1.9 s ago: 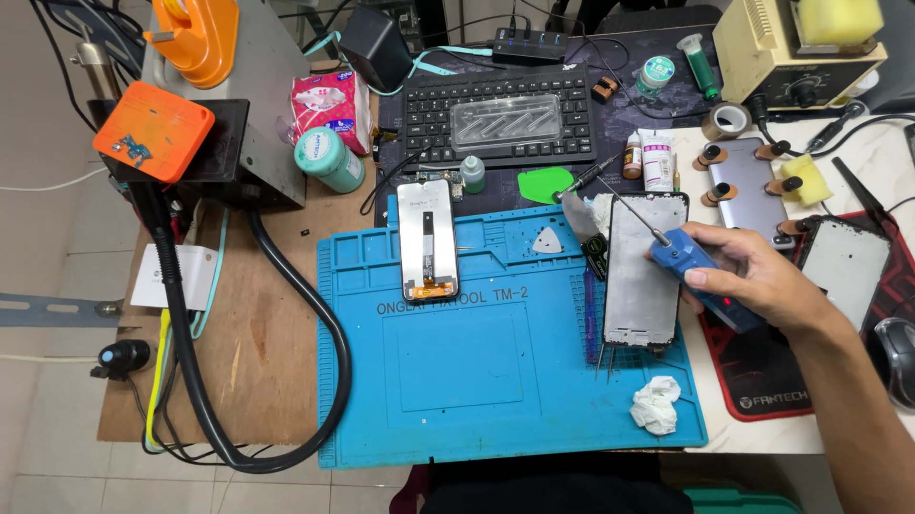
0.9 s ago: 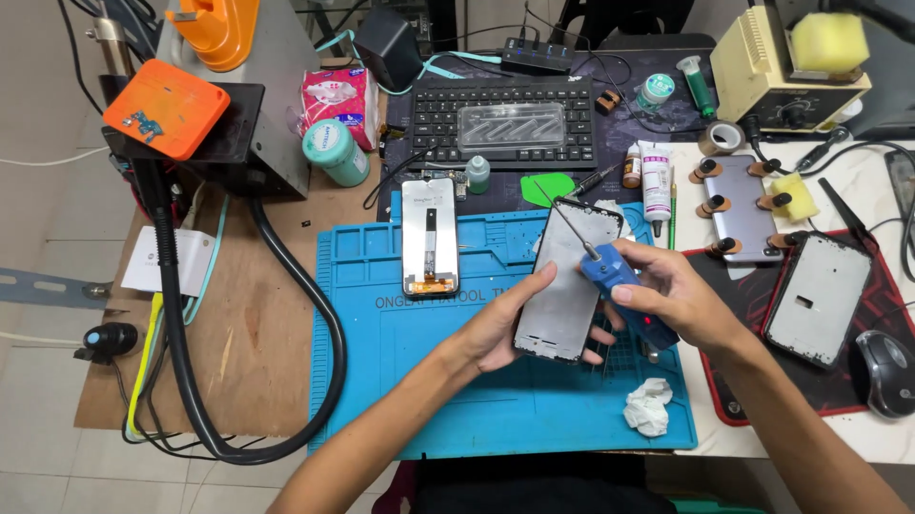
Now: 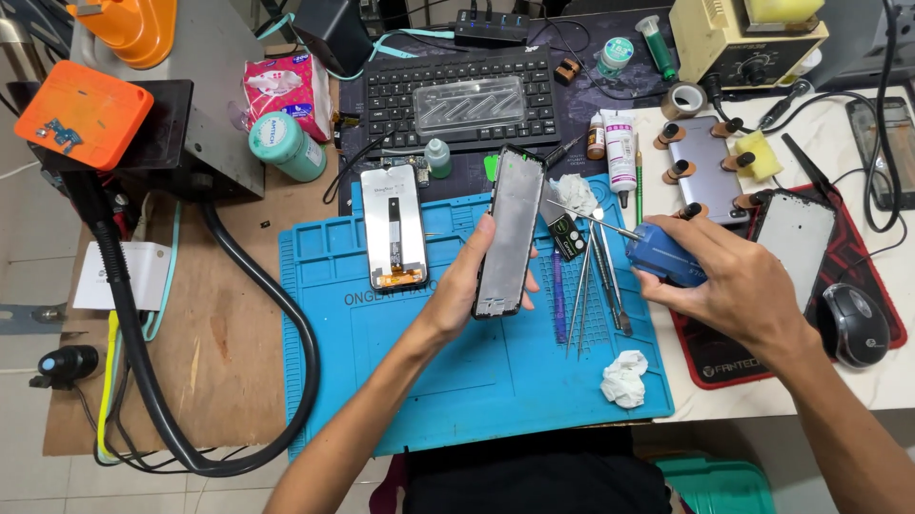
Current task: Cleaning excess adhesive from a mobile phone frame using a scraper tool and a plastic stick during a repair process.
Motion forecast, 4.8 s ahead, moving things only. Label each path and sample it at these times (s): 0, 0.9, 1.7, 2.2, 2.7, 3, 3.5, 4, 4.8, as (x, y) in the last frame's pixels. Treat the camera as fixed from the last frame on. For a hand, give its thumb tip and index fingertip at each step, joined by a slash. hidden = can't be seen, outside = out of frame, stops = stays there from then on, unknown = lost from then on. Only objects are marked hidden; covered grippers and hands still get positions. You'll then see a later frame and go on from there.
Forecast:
black phone frame with plain silver plate: (509, 233) (509, 241) (500, 235) (498, 237) (494, 236) stops
blue electric glue remover tool: (671, 257) (660, 263) (648, 264) (643, 266) stops
left hand: (488, 221)/(541, 247) (492, 233)/(529, 238) (480, 226)/(525, 241) (476, 227)/(524, 245) (472, 229)/(520, 235) (468, 226)/(516, 236) stops
right hand: (639, 285)/(654, 223) (629, 287)/(641, 222) (619, 291)/(628, 228) (617, 292)/(626, 231) (614, 293)/(623, 230) (608, 292)/(618, 235) (613, 290)/(622, 228) (612, 283)/(620, 222) (609, 291)/(618, 230)

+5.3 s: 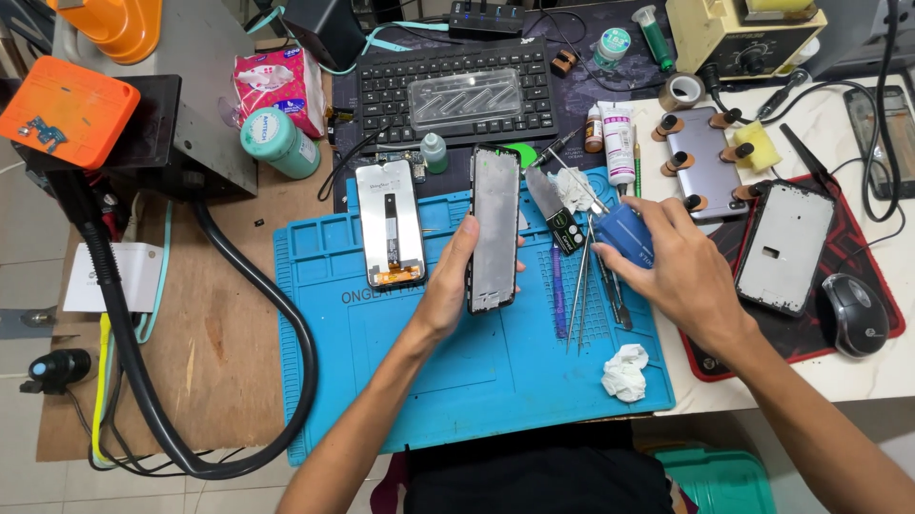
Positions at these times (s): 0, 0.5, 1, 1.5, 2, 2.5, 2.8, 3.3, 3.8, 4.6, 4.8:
black phone frame with plain silver plate: (493, 228) (520, 244) (535, 251) (535, 252) (527, 251) (528, 249) (516, 241) (526, 246) (537, 253) (519, 252) (538, 261)
blue electric glue remover tool: (631, 240) (623, 240) (628, 246) (634, 253) (641, 260) stops
left hand: (470, 225)/(508, 209) (493, 248)/(505, 217) (535, 268)/(531, 208) (545, 274)/(531, 205) (537, 269)/(530, 206) (540, 272)/(523, 202) (524, 260)/(517, 196) (532, 271)/(519, 202) (544, 280)/(536, 210) (503, 254)/(522, 213) (519, 255)/(543, 217)
right hand: (599, 251)/(625, 202) (597, 248)/(626, 207) (571, 230)/(566, 213) (544, 220)/(545, 217) (537, 224)/(546, 230) (547, 219)/(550, 221) (545, 206)/(546, 207) (536, 214)/(536, 215) (547, 225)/(557, 228) (635, 178)/(636, 175) (643, 199)/(644, 186)

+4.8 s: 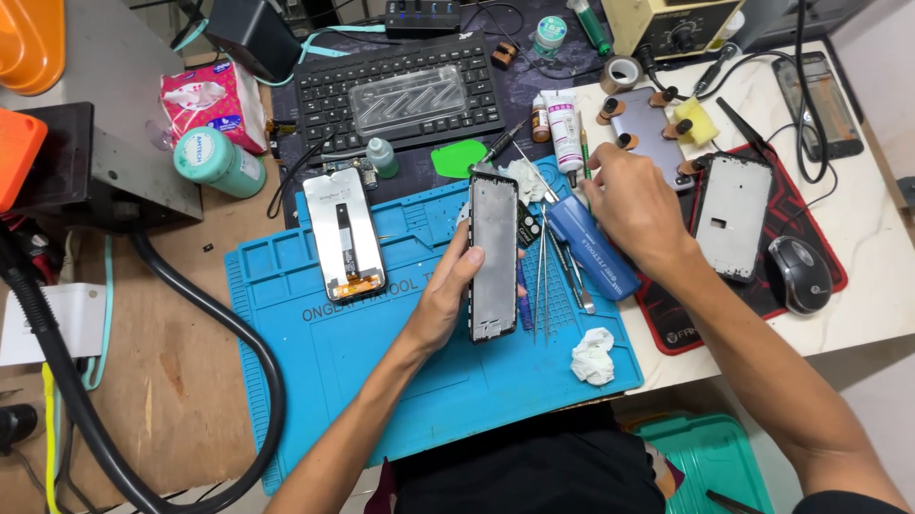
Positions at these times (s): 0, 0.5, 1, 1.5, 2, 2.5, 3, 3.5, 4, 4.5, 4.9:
black phone frame with plain silver plate: (493, 257) (482, 261) (476, 287) (475, 287) (492, 269) (474, 253) (432, 253) (423, 252) (425, 252) (432, 258) (434, 256)
green-handled scraper knife: (585, 154) (585, 154) (585, 154) (573, 162) (595, 153) (604, 147) (494, 227) (447, 253) (462, 253) (462, 244) (467, 240)
left hand: (472, 253)/(495, 211) (453, 256)/(486, 209) (439, 301)/(487, 236) (450, 309)/(474, 240) (470, 278)/(484, 224) (490, 271)/(440, 201) (444, 260)/(390, 182) (427, 221)/(387, 179) (429, 224)/(393, 183) (452, 234)/(402, 196) (461, 233)/(404, 198)
right hand: (594, 184)/(594, 170) (590, 179)/(596, 154) (591, 174)/(596, 146) (592, 178)/(587, 159) (604, 175)/(592, 179) (598, 179)/(572, 154) (519, 233)/(508, 248) (472, 267)/(460, 258) (484, 279)/(474, 269) (476, 268)/(480, 267) (477, 265)/(484, 266)

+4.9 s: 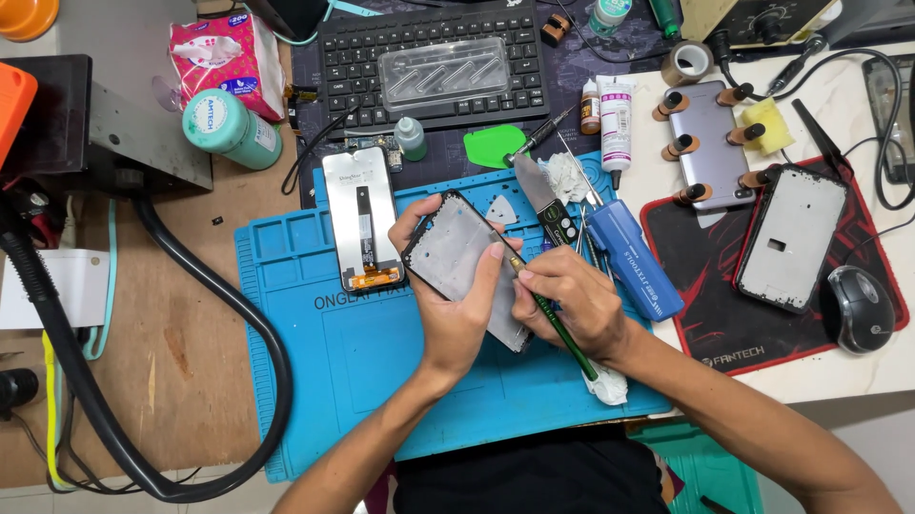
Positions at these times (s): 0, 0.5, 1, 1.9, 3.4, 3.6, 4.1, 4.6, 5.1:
black phone frame with plain silver plate: (467, 268) (466, 270) (461, 273) (455, 271) (472, 276) (472, 276) (484, 285) (476, 283) (486, 290)
left hand: (499, 245)/(439, 200) (488, 238)/(430, 198) (486, 237)/(425, 201) (480, 235)/(420, 197) (475, 261)/(439, 186) (475, 260)/(439, 187) (481, 268)/(451, 194) (472, 265)/(436, 191) (485, 271)/(453, 199)
right hand: (512, 279)/(519, 280) (507, 280)/(513, 282) (505, 282)/(510, 282) (504, 289)/(496, 279) (517, 268)/(521, 264) (517, 269)/(522, 265) (520, 263)/(522, 265) (525, 272)/(528, 274) (521, 268)/(529, 266)

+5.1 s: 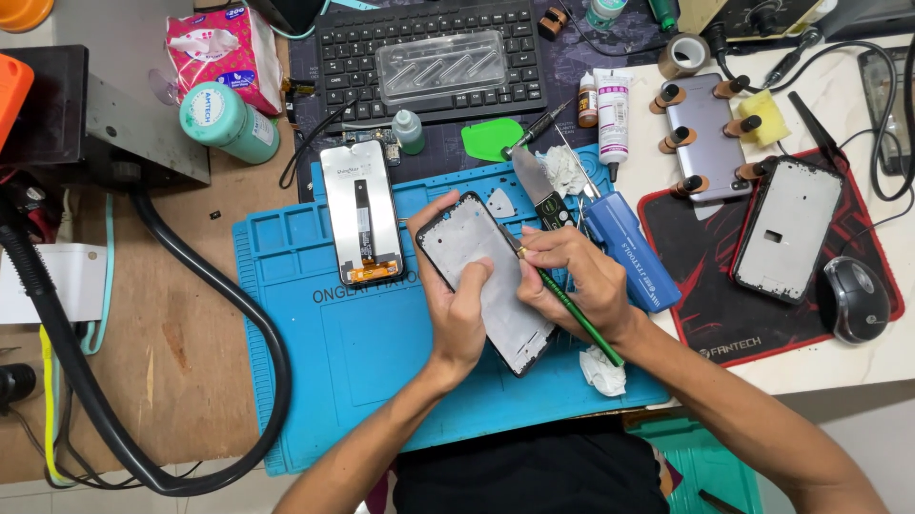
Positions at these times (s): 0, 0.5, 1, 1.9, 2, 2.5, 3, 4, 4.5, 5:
black phone frame with plain silver plate: (485, 281) (477, 276) (473, 265) stops
green-handled scraper knife: (566, 301) (568, 308) (539, 291) (529, 297) stops
left hand: (484, 262)/(452, 190) (477, 261)/(444, 188) (463, 246)/(439, 183) (461, 243)/(427, 186) (463, 243)/(429, 187) (464, 244)/(427, 189) (464, 244)/(429, 189) (465, 244)/(428, 190) (467, 249)/(435, 193) (469, 250)/(437, 192)
right hand: (520, 260)/(528, 258) (525, 262)/(528, 266) (497, 254)/(501, 248) (494, 269)/(501, 264) (500, 264)/(502, 262) stops

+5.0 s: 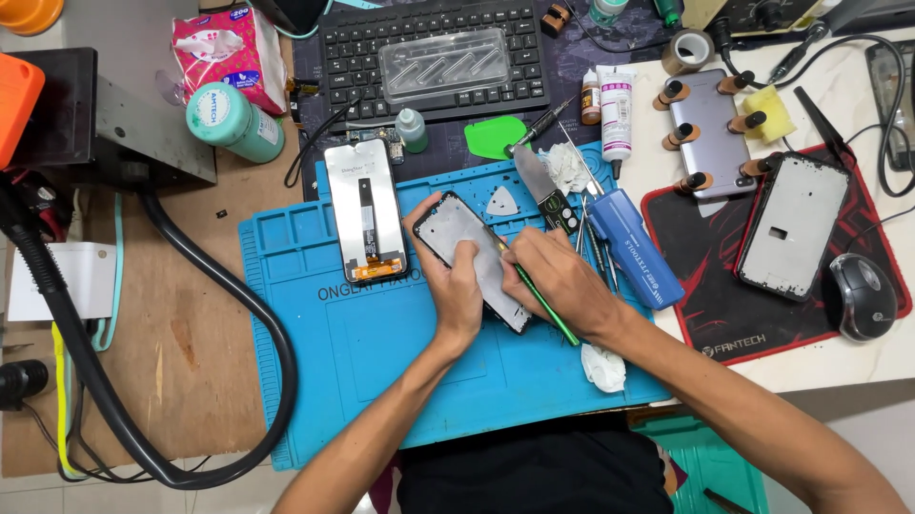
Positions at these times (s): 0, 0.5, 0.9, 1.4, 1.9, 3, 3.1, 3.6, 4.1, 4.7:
green-handled scraper knife: (536, 290) (538, 284) (547, 291) (549, 291) (541, 288) (565, 266) (562, 260) (557, 265) (567, 252) (542, 296)
left hand: (474, 247)/(442, 190) (473, 248)/(442, 190) (474, 247)/(442, 189) (475, 248)/(444, 191) (476, 247)/(444, 189) (469, 247)/(441, 189) (471, 248)/(441, 188) (482, 257)/(461, 198) (461, 243)/(430, 180) (463, 238)/(426, 180)
right hand: (506, 259)/(507, 265) (504, 257)/(506, 260) (507, 260)/(508, 259) (514, 260)/(517, 265) (507, 259)/(511, 268) (520, 220)/(506, 218) (520, 217)/(506, 211) (501, 219)/(499, 221) (523, 211)/(519, 224) (507, 263)/(502, 254)

